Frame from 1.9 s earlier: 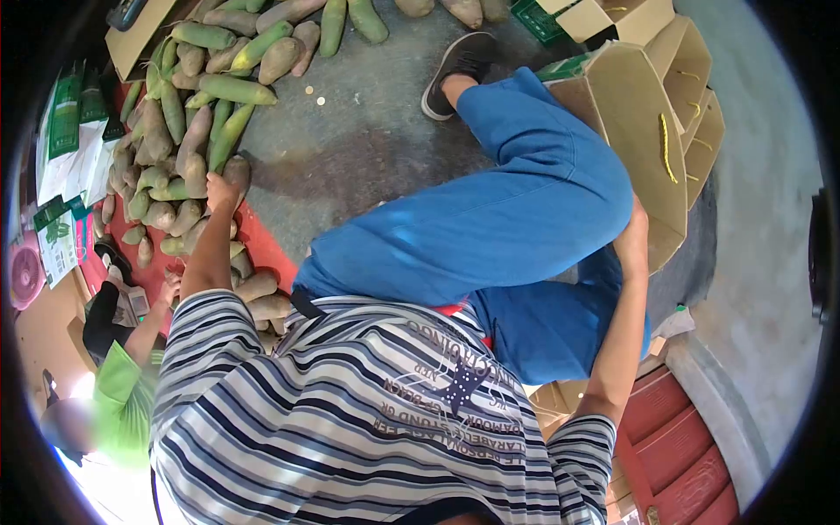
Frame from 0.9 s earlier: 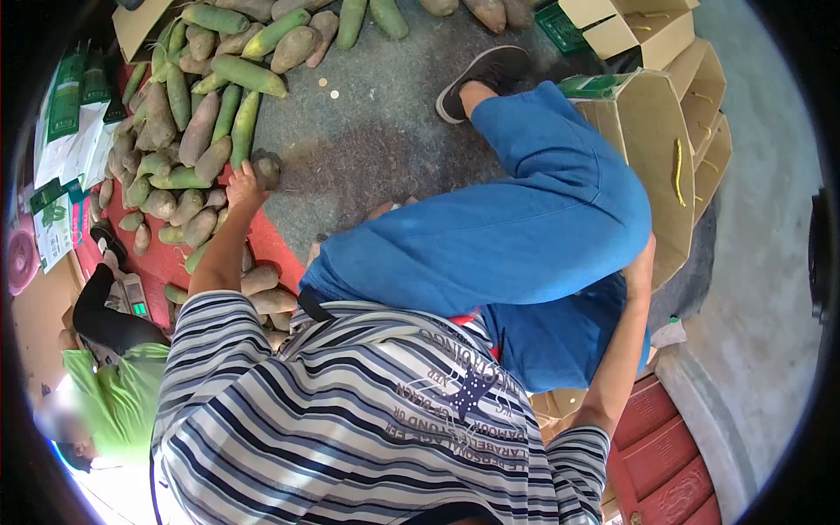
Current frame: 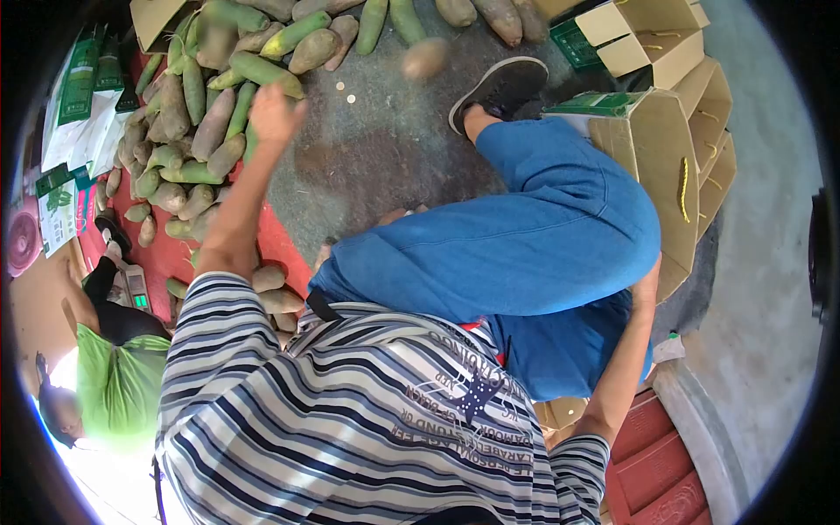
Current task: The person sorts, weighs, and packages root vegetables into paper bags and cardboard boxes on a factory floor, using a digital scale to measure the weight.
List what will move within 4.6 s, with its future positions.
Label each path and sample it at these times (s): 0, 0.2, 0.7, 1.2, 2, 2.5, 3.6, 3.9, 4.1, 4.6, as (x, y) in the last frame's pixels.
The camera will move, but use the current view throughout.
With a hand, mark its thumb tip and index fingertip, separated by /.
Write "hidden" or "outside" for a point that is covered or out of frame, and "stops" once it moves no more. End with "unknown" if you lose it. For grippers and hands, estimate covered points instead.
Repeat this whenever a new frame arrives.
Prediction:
long reddish-brown radish: (425, 59) (452, 33) (486, 45) stops
short brownish-green radish: (226, 155) (232, 147) (251, 166) (369, 80) (386, 49) stops
long dark green radish: (251, 139) (251, 139) (251, 139) (251, 139) (299, 128) (422, 67) (435, 65) stops
large pinkish radish: (213, 125) (213, 125) (213, 125) (213, 125) (213, 125) (213, 125) (348, 148) (405, 92) (408, 57) (403, 75)
green radish with yellowish tip: (241, 109) (241, 109) (241, 109) (241, 109) (241, 109) (241, 109) (241, 109) (241, 109) (241, 109) (275, 111)
left hand: (303, 101)/(279, 83) (235, 160)/(220, 148) (268, 164)/(252, 176) (346, 89)/(326, 90) (326, 139)/(320, 147) (376, 87)/(353, 70) (349, 176)/(324, 157) (403, 123)/(377, 98) (344, 84)/(321, 69) (296, 133)/(270, 136)

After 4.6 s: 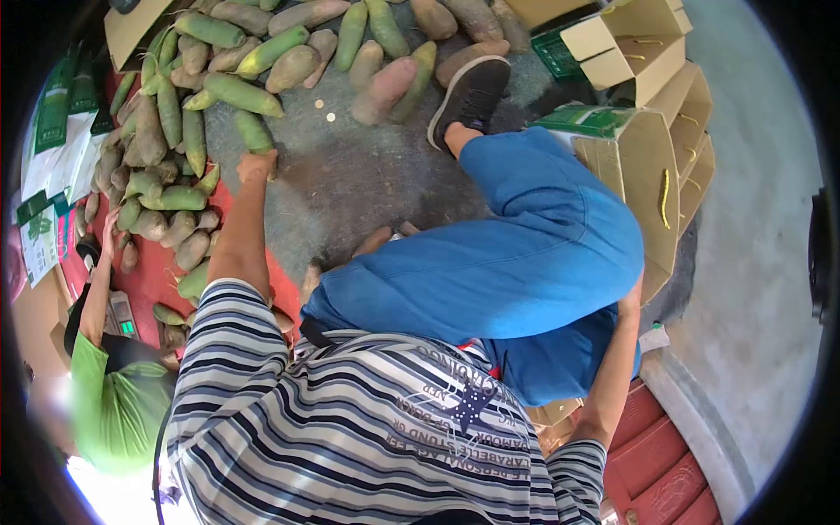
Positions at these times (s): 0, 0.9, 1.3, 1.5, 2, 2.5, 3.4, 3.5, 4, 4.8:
green radish with yellowish tip: (253, 133) (396, 48) (411, 23) stops
tapered tan radish: (180, 228) (180, 228) (180, 228) (180, 228) (180, 228) (181, 229) (334, 72) (330, 84) stops
thick green radish: (177, 198) (177, 198) (177, 198) (177, 198) (177, 198) (177, 198) (177, 198) (165, 201) (269, 180) (650, 186)
left hand: (274, 153)/(248, 157) (375, 109)/(346, 95) (245, 258)/(242, 238) (229, 257)/(225, 237) (199, 225)/(195, 218) (200, 220)/(197, 212) (197, 197)/(198, 175) (201, 193)/(202, 175) (269, 191)/(269, 162) (622, 151)/(618, 80)

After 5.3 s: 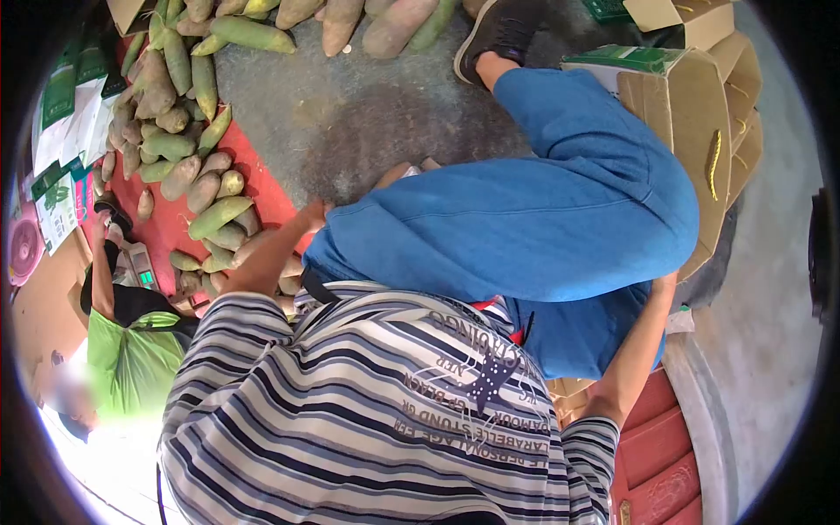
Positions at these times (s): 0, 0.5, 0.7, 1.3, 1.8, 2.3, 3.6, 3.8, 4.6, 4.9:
stubby brown radish: (323, 213) (331, 209) (330, 205) (303, 3) (654, 43) (654, 191) stops
pinkish-brown radish: hidden hidden hidden (307, 59) (348, 47) stops
left hand: (338, 222)/(329, 208) (364, 228)/(355, 203) (363, 222)/(351, 199) (325, 14)/(299, 2) (762, 193)/(779, 127) (695, 250)/(719, 223) (708, 247)/(728, 229) (710, 244)/(731, 230) (755, 161)/(772, 147) (418, 16)/outside
right hand: (660, 210)/(659, 197) (663, 213)/(666, 196) (664, 211)/(669, 195) (663, 206)/(666, 197) (662, 206)/(670, 196) (675, 249)/(691, 240) (668, 166)/(663, 157) (670, 165)/(664, 155) (633, 198)/(630, 185) (543, 325)/(542, 315)

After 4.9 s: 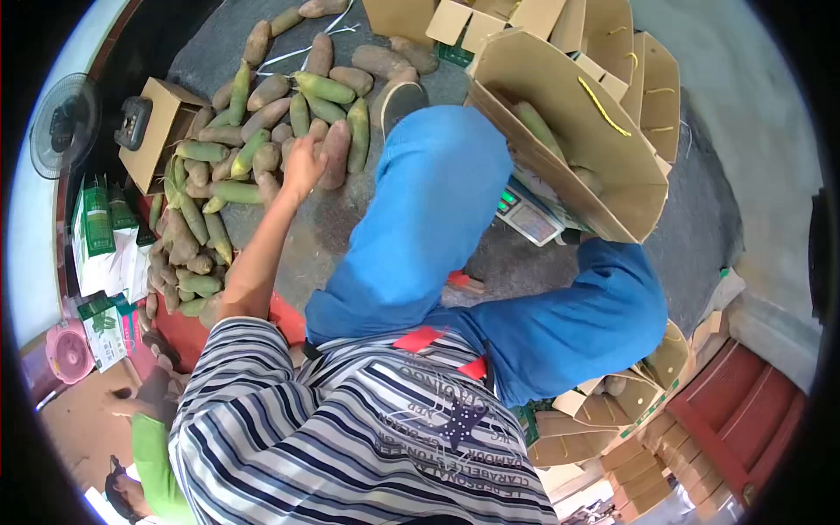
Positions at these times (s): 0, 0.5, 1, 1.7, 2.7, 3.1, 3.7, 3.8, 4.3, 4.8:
large pinkish radish: (336, 154) (338, 147) (313, 141) (576, 134) (560, 129) stops
pinkish-brown radish: (269, 188) (269, 188) (269, 188) (269, 188) (269, 188) (269, 188) (269, 188) (269, 188) (282, 184) (321, 150)
left hand: (324, 150)/(319, 137) (346, 149)/(328, 136) (334, 146)/(313, 134) (542, 113)/(530, 74) (533, 149)/(542, 118) (593, 97)/(602, 55) (283, 166)/(266, 156) (274, 174)/(254, 167) (290, 194)/(262, 192) (331, 159)/(308, 143)
right hand: (556, 360)/(552, 351) (689, 279)/(693, 259) (590, 202)/(589, 193) (588, 202)/(585, 196) (608, 198)/(616, 199) (604, 208)/(607, 198) (593, 198)/(596, 195) (594, 197)/(594, 194) (584, 195)/(589, 193) (591, 199)/(596, 198)

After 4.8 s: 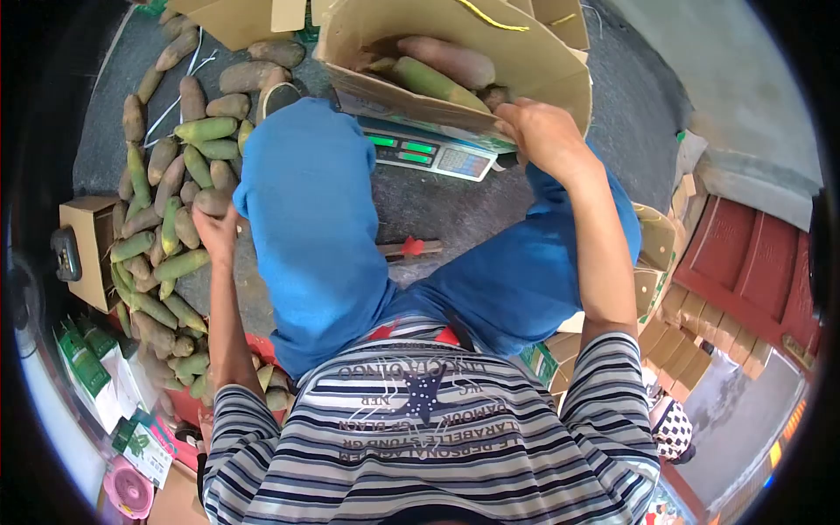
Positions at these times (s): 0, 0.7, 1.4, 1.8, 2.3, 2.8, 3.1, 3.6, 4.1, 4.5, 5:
pinkish-brown radish: (213, 205) (435, 94) (428, 94) stops
left hand: (234, 200)/(208, 197) (403, 66)/(404, 22) (445, 102)/(456, 58) (495, 83)/(514, 46) (526, 31)/outside unknown
right hand: (501, 126)/(507, 121) (504, 130)/(511, 127) (518, 134)/(524, 121) (529, 118)/(537, 104) (620, 212)/(626, 203) (620, 428)/(609, 410) (573, 496)/(554, 488) (580, 512)/(557, 505) (598, 512)/(580, 508) (639, 492)/(617, 486) (753, 397)/(748, 377)

